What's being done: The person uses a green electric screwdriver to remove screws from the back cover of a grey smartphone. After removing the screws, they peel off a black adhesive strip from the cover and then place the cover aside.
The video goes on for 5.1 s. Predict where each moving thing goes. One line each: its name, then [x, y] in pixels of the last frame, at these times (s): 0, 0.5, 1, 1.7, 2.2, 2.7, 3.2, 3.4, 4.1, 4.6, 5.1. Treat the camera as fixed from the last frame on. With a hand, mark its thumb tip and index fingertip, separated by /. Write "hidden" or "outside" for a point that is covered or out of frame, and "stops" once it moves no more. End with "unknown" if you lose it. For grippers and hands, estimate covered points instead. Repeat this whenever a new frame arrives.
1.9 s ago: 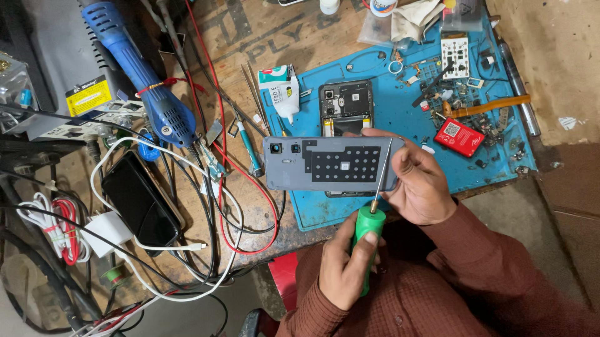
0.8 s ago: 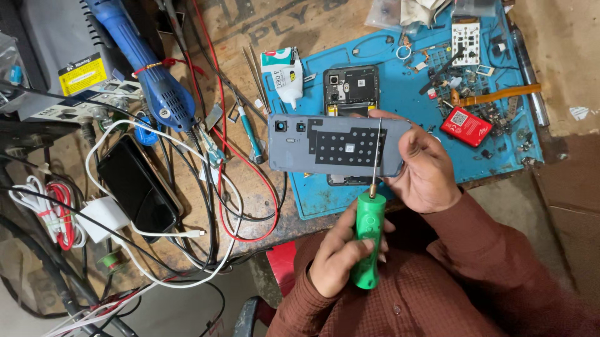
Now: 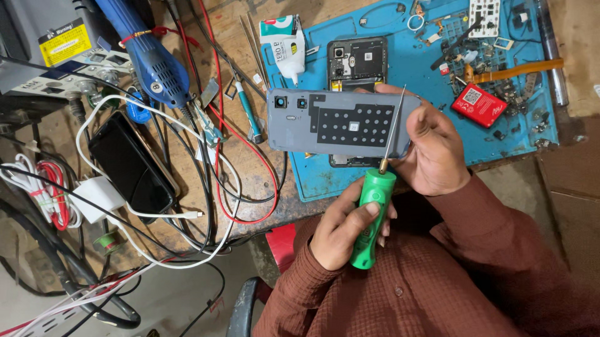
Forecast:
green electric screwdriver: [373, 213] [385, 219] [381, 217] [377, 217] [380, 216] [376, 222] [380, 216] [390, 215] stops
left hand: [373, 207]/[385, 177] [383, 252]/[387, 173] [385, 253]/[375, 168] [376, 208]/[389, 178] [377, 205]/[394, 178] [364, 199]/[392, 185] [373, 206]/[388, 178] [382, 250]/[393, 170] [395, 251]/[389, 163] [394, 251]/[390, 168] [394, 250]/[392, 169]
right hand: [418, 109]/[380, 90] [424, 106]/[383, 87] [422, 109]/[382, 88] [421, 110]/[379, 91] [422, 106]/[380, 87] [423, 106]/[379, 88] [418, 108]/[376, 89] [408, 112]/[376, 88] [411, 113]/[375, 91] [416, 111]/[378, 89] [413, 111]/[384, 115]

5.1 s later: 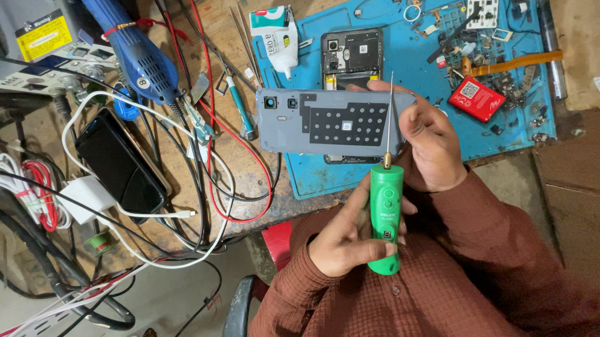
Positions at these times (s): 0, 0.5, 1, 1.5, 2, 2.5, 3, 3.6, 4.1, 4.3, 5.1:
green electric screwdriver: [385, 215] [384, 216] [376, 214] [375, 212] [379, 211] [371, 232] [342, 217] [355, 214] [371, 207] [371, 210] [366, 209]
left hand: [391, 251]/[388, 168] [372, 212]/[390, 169] [378, 206]/[391, 175] [378, 205]/[390, 173] [388, 213]/[387, 172] [345, 203]/[397, 188] [315, 183]/[377, 170] [331, 192]/[383, 167] [381, 205]/[370, 181] [382, 212]/[371, 186] [374, 213]/[366, 189]
right hand: [410, 110]/[380, 114] [408, 109]/[371, 95] [411, 112]/[371, 89] [415, 112]/[372, 87] [416, 107]/[371, 88] [423, 99]/[377, 81] [427, 94]/[376, 79] [434, 95]/[381, 79] [435, 98]/[378, 83] [434, 96]/[380, 81] [425, 103]/[383, 79]

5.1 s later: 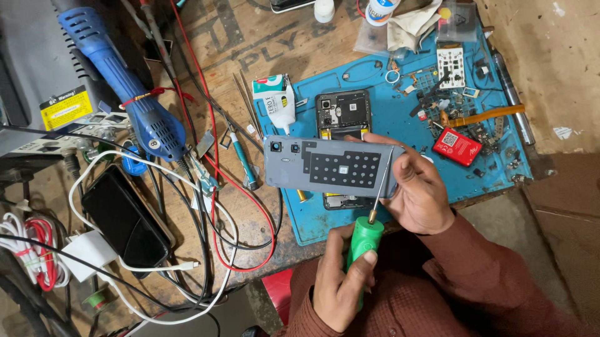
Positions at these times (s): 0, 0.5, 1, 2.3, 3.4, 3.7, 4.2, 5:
green electric screwdriver: [362, 251] [363, 246] [354, 254] [169, 10] [190, 0] stops
grey smartphone back cover: [333, 167] [331, 164] [336, 167] [345, 150] [354, 149] [365, 150] [368, 142] [357, 126]
small metal razor blade: hidden hidden hidden hidden hidden hidden [233, 193] [245, 173]
left hand: [370, 254]/[361, 231] [369, 250]/[364, 228] [363, 265]/[356, 228] [193, 19]/outside [178, 126]/[165, 117] [269, 234]/[262, 230] [279, 216]/[268, 208] [249, 184]/[227, 179]
right hand: [403, 158]/[368, 137] [404, 158]/[368, 137] [407, 158]/[372, 141] [425, 132]/[382, 119] [427, 131]/[402, 122] [433, 122]/[417, 134] [432, 126]/[415, 136] [417, 131]/[405, 106]

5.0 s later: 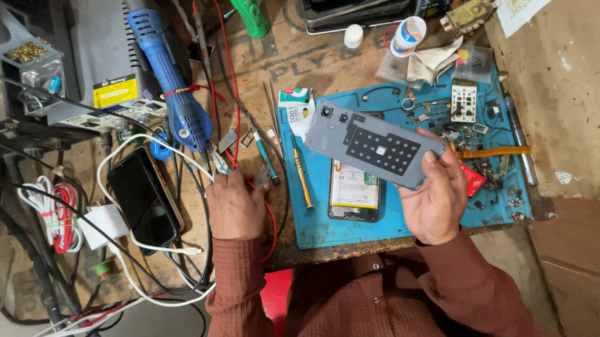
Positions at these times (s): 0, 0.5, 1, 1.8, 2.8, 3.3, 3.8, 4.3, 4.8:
grey smartphone back cover: [373, 145] [374, 143] [358, 149] [357, 159] [361, 157] [360, 156] [359, 157] [357, 157] [354, 160]
small metal razor blade: [262, 175] [258, 174] [337, 185] [359, 203] [362, 201] [362, 200] [367, 203] [372, 204] [379, 212]
left hand: [264, 186]/[245, 179] [256, 181]/[246, 184] [339, 201]/[325, 177] [349, 218]/[342, 208] [358, 221]/[351, 212] [360, 220]/[354, 213] [360, 221]/[355, 214] [361, 219]/[355, 213] [363, 224]/[359, 219]
right hand: [430, 156]/[421, 133] [434, 154]/[422, 128] [411, 173]/[399, 146] [412, 186]/[405, 139] [414, 182]/[415, 137] [411, 183]/[414, 140] [410, 184]/[416, 139] [410, 180]/[411, 137] [410, 186]/[403, 144]

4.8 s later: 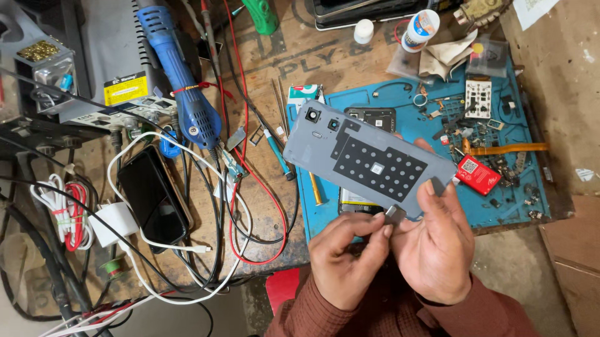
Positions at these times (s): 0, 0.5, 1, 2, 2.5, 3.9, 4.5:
grey smartphone back cover: [368, 159] [373, 155] [364, 158] [471, 157] [467, 155] [455, 160] [460, 161]
small metal razor blade: [395, 213] [396, 212] [367, 198] [361, 220] [364, 221] [350, 214] [385, 236]
left hand: [377, 225]/[372, 220] [378, 224]/[372, 217] [361, 212]/[353, 198] [352, 236]/[346, 224] [353, 236]/[347, 227] [346, 231]/[339, 224] [370, 246]/[364, 239]
right hand: [428, 187]/[420, 143] [444, 183]/[419, 141] [441, 177]/[402, 151] [430, 215]/[405, 184] [426, 215]/[402, 184] [413, 216]/[396, 185] [424, 217]/[402, 178]

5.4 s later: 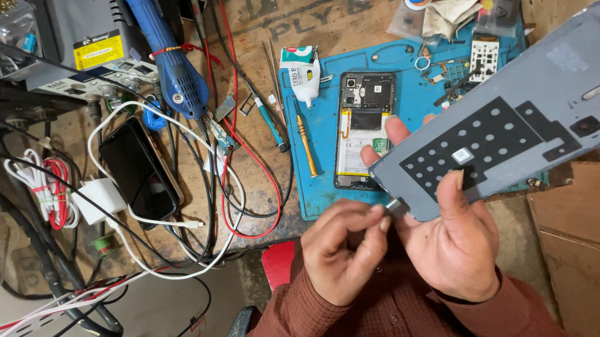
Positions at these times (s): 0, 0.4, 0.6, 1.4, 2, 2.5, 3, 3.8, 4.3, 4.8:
grey smartphone back cover: [492, 126] [492, 136] [495, 152] [490, 185] [481, 195] [478, 196] [476, 196] [473, 205] [479, 207] [496, 209]
small metal razor blade: [397, 207] [383, 203] [376, 192] [366, 186] [362, 189] [360, 188] [359, 186] [366, 192] [383, 199] [316, 175]
left hand: [384, 227]/[380, 218] [376, 219]/[373, 196] [368, 209]/[365, 188] [355, 204]/[348, 193] [351, 203]/[344, 196] [350, 204]/[343, 196] [352, 204]/[345, 198] [357, 209]/[349, 204] [371, 214]/[362, 209] [320, 193]/[309, 176]
right hand: [460, 179]/[430, 121] [490, 183]/[441, 113] [470, 188]/[436, 123] [468, 177]/[418, 147] [463, 196]/[408, 152] [462, 196]/[407, 153] [460, 198]/[400, 154] [462, 211]/[400, 149] [479, 215]/[403, 149] [480, 219]/[413, 143]

